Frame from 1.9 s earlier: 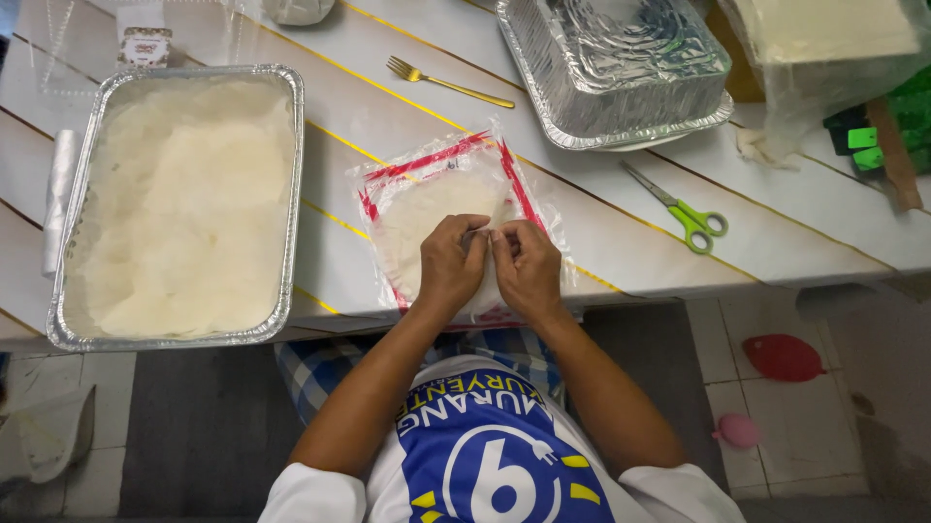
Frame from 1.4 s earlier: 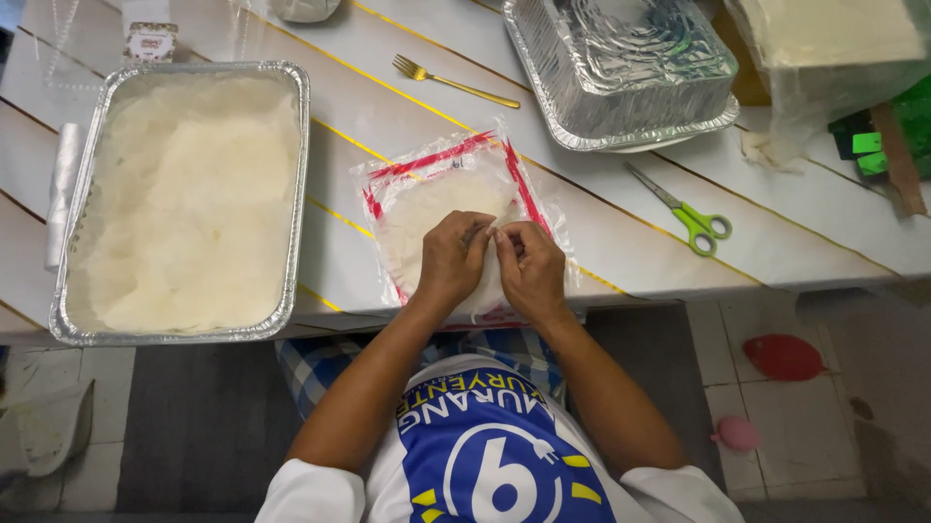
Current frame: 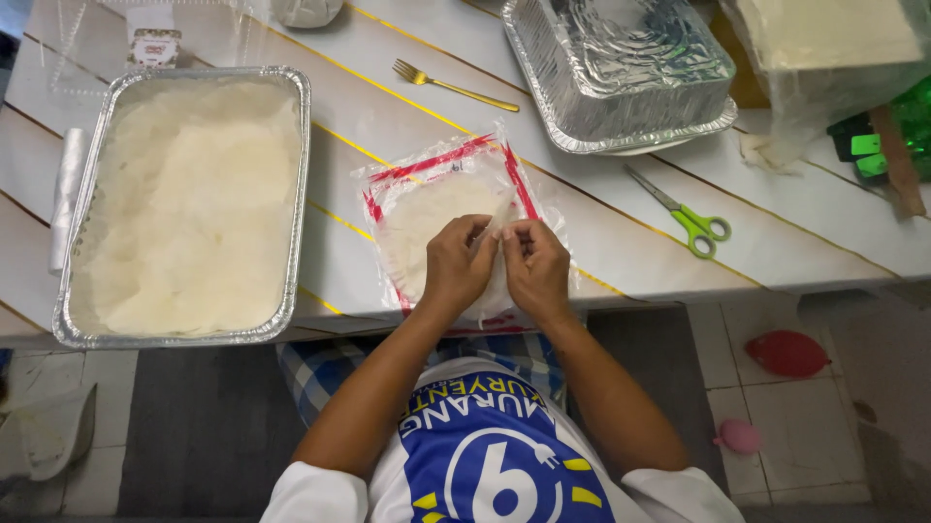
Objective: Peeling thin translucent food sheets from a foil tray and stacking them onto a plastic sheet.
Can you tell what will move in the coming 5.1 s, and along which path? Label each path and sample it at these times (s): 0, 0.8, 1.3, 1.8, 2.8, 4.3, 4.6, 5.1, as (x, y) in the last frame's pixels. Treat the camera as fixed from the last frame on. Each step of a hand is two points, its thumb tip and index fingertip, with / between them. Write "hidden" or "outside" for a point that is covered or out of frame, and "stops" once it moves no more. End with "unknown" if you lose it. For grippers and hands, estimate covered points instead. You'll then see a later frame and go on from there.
left hand: (496, 233)/(492, 222) (492, 225)/(487, 232) (474, 217)/(476, 237) (478, 223)/(478, 245) (483, 221)/(481, 241) (456, 215)/(462, 238) (488, 208)/(475, 219) (489, 194)/(485, 208)
right hand: (507, 229)/(504, 233) (498, 229)/(492, 237) (513, 221)/(508, 234) (510, 217)/(507, 235) (532, 215)/(519, 235) (512, 193)/(503, 218) (505, 201)/(501, 223) (500, 188)/(504, 199)

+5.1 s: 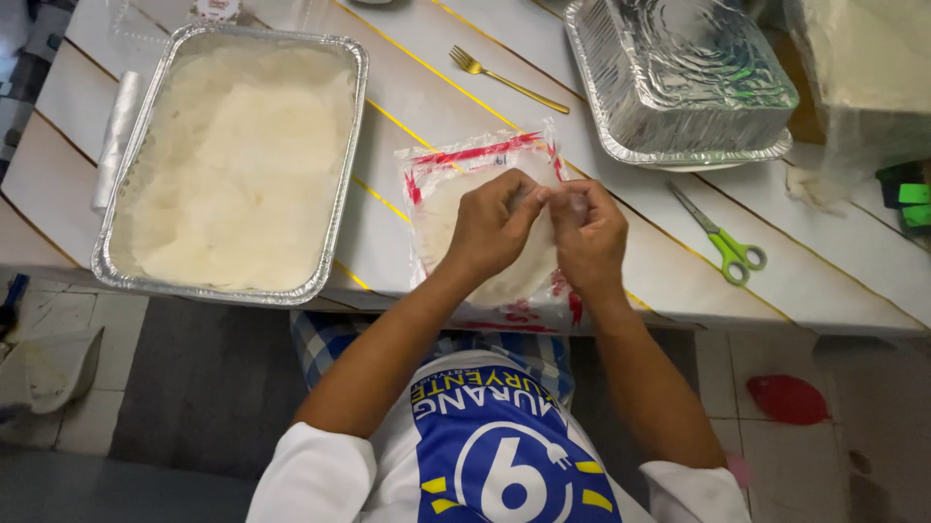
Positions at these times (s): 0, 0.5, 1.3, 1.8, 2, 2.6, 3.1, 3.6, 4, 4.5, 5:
left hand: (542, 190)/(534, 203) (508, 190)/(505, 207) (520, 198)/(507, 202) (538, 191)/(530, 203) (534, 192)/(525, 207) (507, 186)/(502, 205) (523, 188)/(513, 202) (507, 190)/(502, 207) (501, 191)/(500, 209) (515, 190)/(507, 199) (516, 184)/(510, 203)
right hand: (556, 185)/(556, 197) (561, 194)/(556, 209) (542, 215)/(537, 225) (550, 209)/(549, 202) (538, 211)/(543, 218) (560, 203)/(552, 220) (530, 211)/(541, 210) (545, 196)/(538, 212) (554, 198)/(546, 217) (544, 204)/(540, 221) (551, 183)/(546, 201)

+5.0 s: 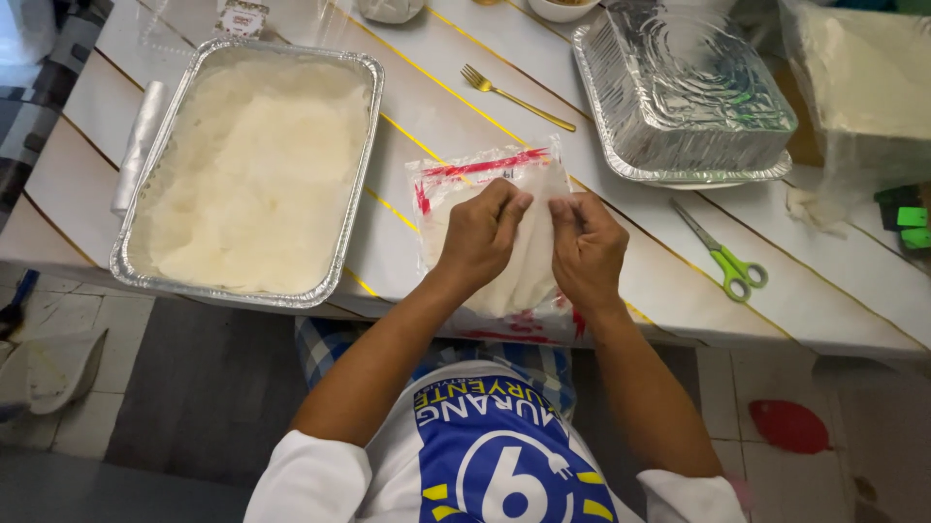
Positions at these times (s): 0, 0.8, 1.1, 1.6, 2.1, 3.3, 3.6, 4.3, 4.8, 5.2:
thin translucent round food wrappers: (522, 240) (520, 243) (517, 245) (516, 251) (516, 255) stops
left hand: (525, 195)/(519, 213) (518, 202)/(511, 225) (522, 205)/(509, 224) (515, 208)/(502, 224) (509, 208)/(497, 226) (510, 209)/(508, 224) (504, 210)/(502, 227) (509, 206)/(504, 223) (499, 206)/(499, 226) (517, 215)/(509, 232)
right hand: (559, 195)/(554, 213) (554, 204)/(552, 219) (553, 205)/(551, 220) (552, 211)/(550, 226) (556, 214)/(553, 225) (540, 216)/(538, 228) (546, 218)/(542, 233) (536, 222)/(533, 229) (550, 222)/(543, 234) (536, 216)/(532, 223)

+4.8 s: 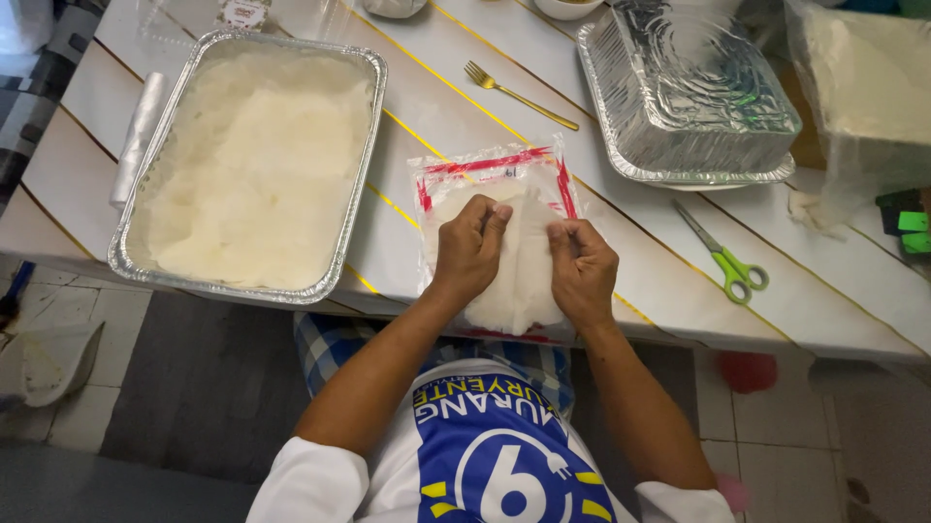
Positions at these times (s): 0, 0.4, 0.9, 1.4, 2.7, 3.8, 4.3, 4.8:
left hand: (503, 206)/(502, 226) (521, 215)/(513, 233) (511, 211)/(502, 230) (499, 210)/(493, 229) (505, 211)/(495, 219) (493, 213)/(492, 229) stops

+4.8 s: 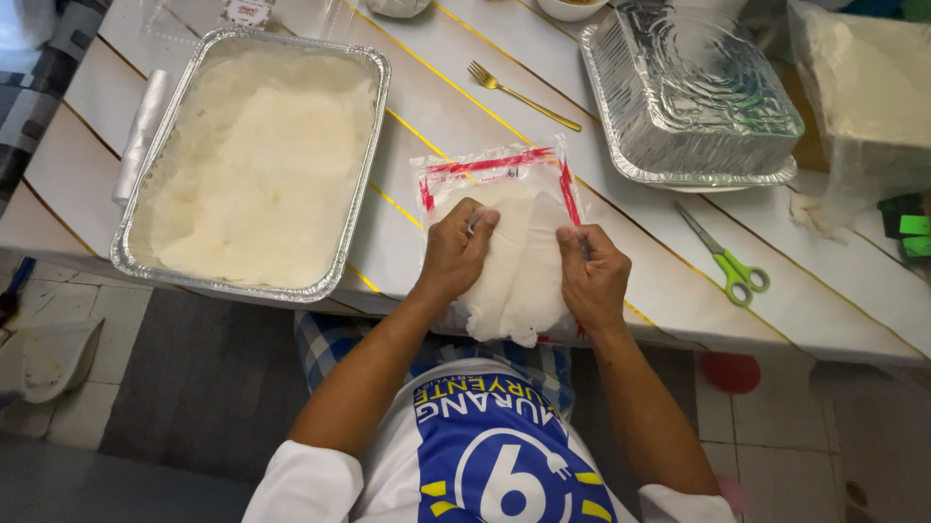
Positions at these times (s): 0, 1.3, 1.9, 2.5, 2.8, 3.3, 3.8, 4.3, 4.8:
thin translucent round food wrappers: (516, 263) (518, 256) (512, 260) (512, 261) (513, 264) (512, 258) (501, 264) stops
left hand: (489, 211)/(486, 228) (524, 211)/(517, 223) (492, 208)/(492, 230) (492, 212)/(493, 226) (523, 215)/(513, 214) (502, 209)/(498, 229) (474, 208)/(474, 228) (476, 223)/(473, 240) (493, 227)/(489, 235)
right hand: (565, 224)/(559, 242) (551, 242)/(566, 241) (554, 221)/(550, 242) (554, 227)/(554, 245) (552, 234)/(549, 251) (522, 251)/(544, 241) (522, 256)/(542, 252) (517, 264)/(533, 242) (526, 224)/(520, 238)

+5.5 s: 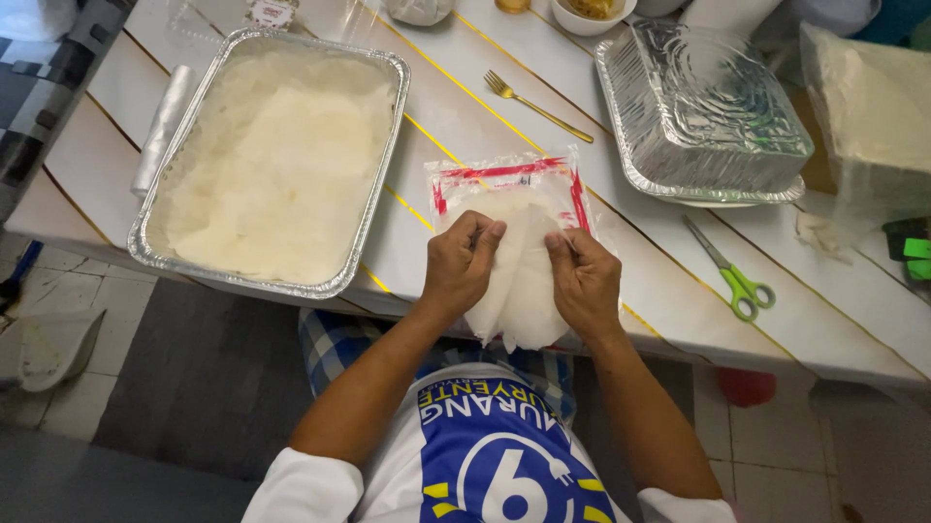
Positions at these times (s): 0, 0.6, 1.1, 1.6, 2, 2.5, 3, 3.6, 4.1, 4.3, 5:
left hand: (498, 222)/(495, 240) (483, 219)/(485, 240) (513, 230)/(498, 230) (528, 225)/(526, 234) (523, 230)/(516, 227) (502, 222)/(500, 241) (492, 224)/(491, 245) (530, 236)/(512, 223) (535, 216)/(527, 235) (529, 217)/(521, 235) (488, 218)/(490, 242)
right hand: (557, 233)/(547, 250) (561, 233)/(553, 248) (552, 239)/(544, 251) (543, 247)/(560, 239) (552, 224)/(551, 246) (560, 233)/(558, 254) (565, 233)/(560, 253) (560, 235)/(556, 252) (550, 244)/(561, 243) (554, 228)/(555, 240) (559, 235)/(553, 250)

